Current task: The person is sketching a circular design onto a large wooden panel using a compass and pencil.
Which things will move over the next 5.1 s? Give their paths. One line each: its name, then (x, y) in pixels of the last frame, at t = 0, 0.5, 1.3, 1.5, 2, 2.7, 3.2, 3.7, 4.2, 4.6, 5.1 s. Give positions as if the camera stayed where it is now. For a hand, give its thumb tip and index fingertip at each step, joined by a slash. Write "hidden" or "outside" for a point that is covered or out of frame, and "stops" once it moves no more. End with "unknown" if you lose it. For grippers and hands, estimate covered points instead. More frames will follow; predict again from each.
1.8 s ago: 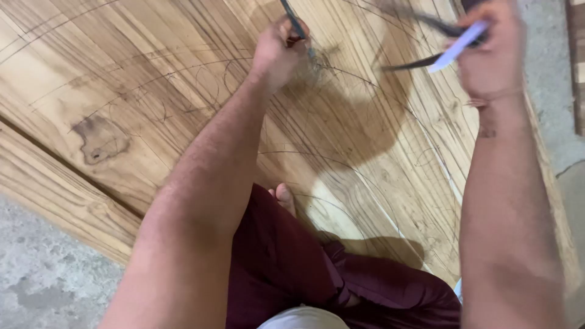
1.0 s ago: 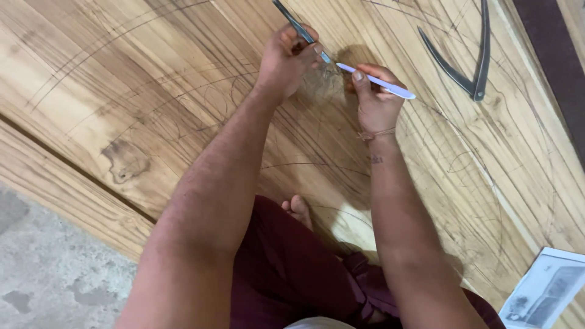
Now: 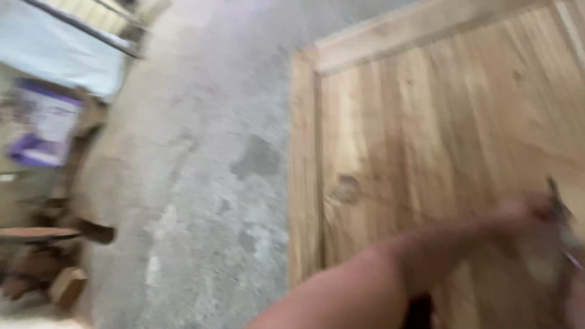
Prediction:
lavender pen: (575, 261) (541, 264) (510, 280) (505, 276) (504, 276) (500, 272) (499, 277) (525, 281) (523, 276) (511, 275) (513, 268)
thin dark metal chisel: (558, 206) (485, 191) (517, 204) (526, 213) (520, 214) (520, 213) (517, 217) (517, 215) (516, 209) (507, 194) (501, 189)
left hand: (557, 226)/(565, 215) (497, 207)/(495, 200) (508, 221)/(512, 216) (510, 225)/(516, 222) (509, 231)/(511, 226) (511, 231)/(512, 226) (507, 232)/(509, 227) (505, 227)/(507, 223) (507, 225)/(509, 219) (497, 215)/(508, 214) (504, 208)/(507, 202)
right hand: (571, 223)/(568, 219) (517, 242)/(521, 240) (503, 266)/(508, 257) (498, 264)/(501, 254) (499, 264)/(505, 257) (498, 260)/(502, 253) (498, 263)/(504, 257) (512, 266)/(513, 258) (512, 258)/(511, 254) (505, 262)/(508, 254) (510, 257)/(514, 249)

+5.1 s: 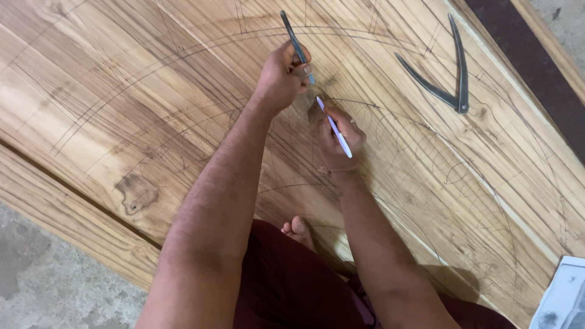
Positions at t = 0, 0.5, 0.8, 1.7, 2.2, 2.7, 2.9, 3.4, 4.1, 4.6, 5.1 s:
lavender pen: (334, 126) (349, 130) (422, 213) hidden hidden hidden hidden hidden outside outside outside
thin dark metal chisel: (298, 48) (291, 51) (179, 104) hidden hidden outside outside hidden outside outside (261, 253)
left hand: (309, 69)/(308, 60) (304, 69)/(303, 60) (202, 115)/(202, 113) unknown
right hand: (329, 118)/(328, 108) (336, 120)/(337, 115) (409, 204)/(409, 194) unknown

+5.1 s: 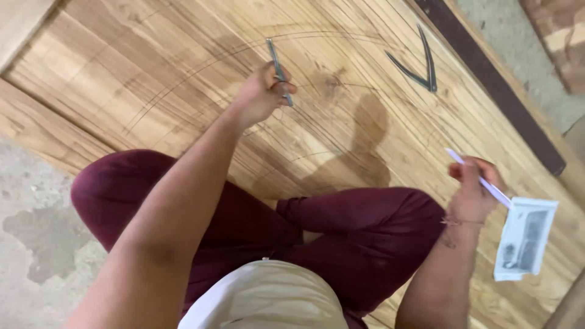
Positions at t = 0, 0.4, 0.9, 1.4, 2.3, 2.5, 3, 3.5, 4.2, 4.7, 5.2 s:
metal divider compass: (420, 68) (420, 68) (420, 68) (420, 68) (420, 68) (420, 68) (420, 68) (420, 68) (438, 72) (384, 102) (341, 106)
lavender pen: (479, 178) (352, 121) (325, 115) (327, 116) (309, 114) (306, 113) (308, 113) (317, 115) (468, 82) (410, 119) (365, 120)
thin dark metal chisel: (279, 71) (278, 62) (278, 64) (278, 63) (270, 59) (269, 60) (267, 58) (266, 60) (260, 59) (261, 52) (264, 52)
left hand: (286, 84)/(286, 78) (282, 78)/(281, 67) (282, 82)/(280, 73) (281, 80)/(280, 72) (272, 76)/(271, 70) (272, 76)/(270, 71) (270, 75)/(268, 69) (270, 77)/(268, 71) (267, 71)/(264, 68) (267, 69)/(265, 63) (267, 70)/(267, 62)
right hand: (469, 163)/(467, 159) (342, 118)/(343, 113) (316, 108)/(317, 105) (317, 108)/(319, 105) (300, 108)/(302, 102) (299, 108)/(300, 101) (301, 107)/(302, 101) (310, 107)/(311, 103) (442, 78)/(458, 74) (396, 113)/(411, 105) (354, 117)/(365, 109)

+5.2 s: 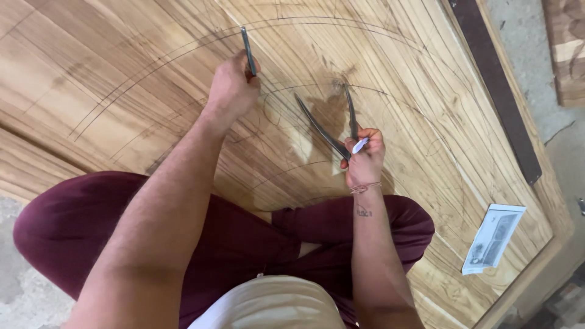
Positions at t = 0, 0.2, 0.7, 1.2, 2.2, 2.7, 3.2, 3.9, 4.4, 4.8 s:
metal divider compass: (338, 130) (338, 129) (336, 125) (337, 124) (339, 121) (380, 84) (381, 79) (383, 75) (382, 77) (360, 75)
lavender pen: (360, 144) (361, 144) (361, 138) (363, 136) (370, 129) (412, 90) (415, 84) (415, 82) (414, 84) (383, 79)
thin dark metal chisel: (250, 56) (252, 55) (254, 51) (259, 48) (258, 45) (265, 40) (264, 39) stops
left hand: (253, 78)/(253, 69) (257, 77)/(256, 67) (259, 74)/(258, 64) (263, 71)/(263, 60) (264, 71)/(263, 60) (270, 66)/(268, 56) (268, 66)/(269, 54) (267, 63)/(268, 53) (268, 63)/(269, 53) (268, 59)/(269, 50)
right hand: (349, 139)/(362, 132) (349, 139)/(361, 132) (349, 135)/(361, 126) (349, 134)/(361, 126) (356, 128)/(367, 119) (398, 94)/(403, 92) (405, 87)/(404, 87) (407, 83)/(405, 84) (405, 84)/(404, 85) (377, 81)/(377, 81)

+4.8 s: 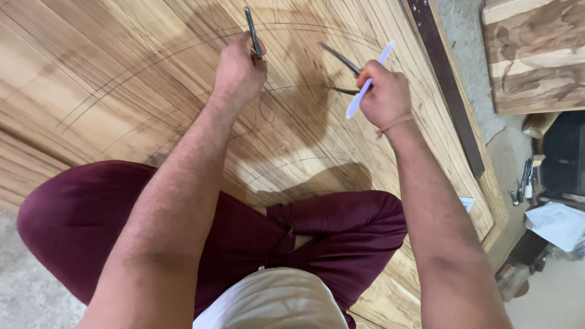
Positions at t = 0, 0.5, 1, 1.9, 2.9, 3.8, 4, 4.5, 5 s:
metal divider compass: (349, 77) (324, 81) (312, 91) (373, 96) (368, 128) stops
lavender pen: (369, 80) (347, 83) (339, 88) (396, 112) (327, 105) (323, 119) (314, 134) (313, 128) (312, 125)
thin dark metal chisel: (254, 37) (251, 33) (254, 40) (258, 45) (268, 56) (279, 61) (300, 63) (305, 69) (305, 68)
left hand: (258, 61)/(259, 52) (256, 60)/(255, 50) (256, 61)/(255, 51) (262, 63)/(260, 52) (270, 76)/(268, 64) (282, 75)/(281, 63) (301, 75)/(301, 64) (305, 82)/(307, 71) (301, 81)/(306, 70)
right hand: (363, 83)/(364, 83) (346, 87)/(342, 88) (332, 96)/(334, 96) (383, 101)/(395, 102) (313, 96)/(313, 95) (308, 109)/(309, 109) (303, 124)/(305, 119) (307, 121)/(310, 111) (306, 118)/(310, 109)

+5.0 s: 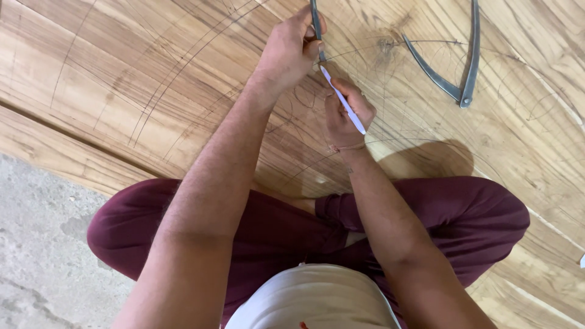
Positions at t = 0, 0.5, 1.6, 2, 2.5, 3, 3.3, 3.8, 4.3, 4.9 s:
metal divider compass: (453, 67) (453, 67) (453, 67) (431, 58) (328, 79) (309, 80) (308, 78) (294, 80) (256, 111) (373, 51)
lavender pen: (343, 100) (337, 100) (291, 123) (455, 80) (380, 94) (352, 91) (350, 88) (331, 87) (285, 115) (426, 65)
thin dark metal chisel: (317, 26) (314, 28) (181, 70) (166, 62) (168, 56) (165, 53) (162, 52) (170, 45) (186, 37) (219, 59)
left hand: (318, 45)/(318, 30) (315, 48)/(314, 31) (197, 92)/(189, 79) (176, 74)/(161, 63) (182, 71)/(169, 61) (176, 64)/(163, 54) (171, 63)/(162, 51) (181, 55)/(172, 47) (196, 47)/(187, 40) (227, 89)/(226, 66)
right hand: (334, 92)/(334, 80) (329, 90)/(330, 81) (279, 119)/(279, 112) (434, 77)/(460, 65) (362, 87)/(367, 79) (340, 86)/(337, 84) (341, 84)/(335, 82) (327, 84)/(318, 84) (286, 111)/(279, 114) (394, 55)/(406, 46)

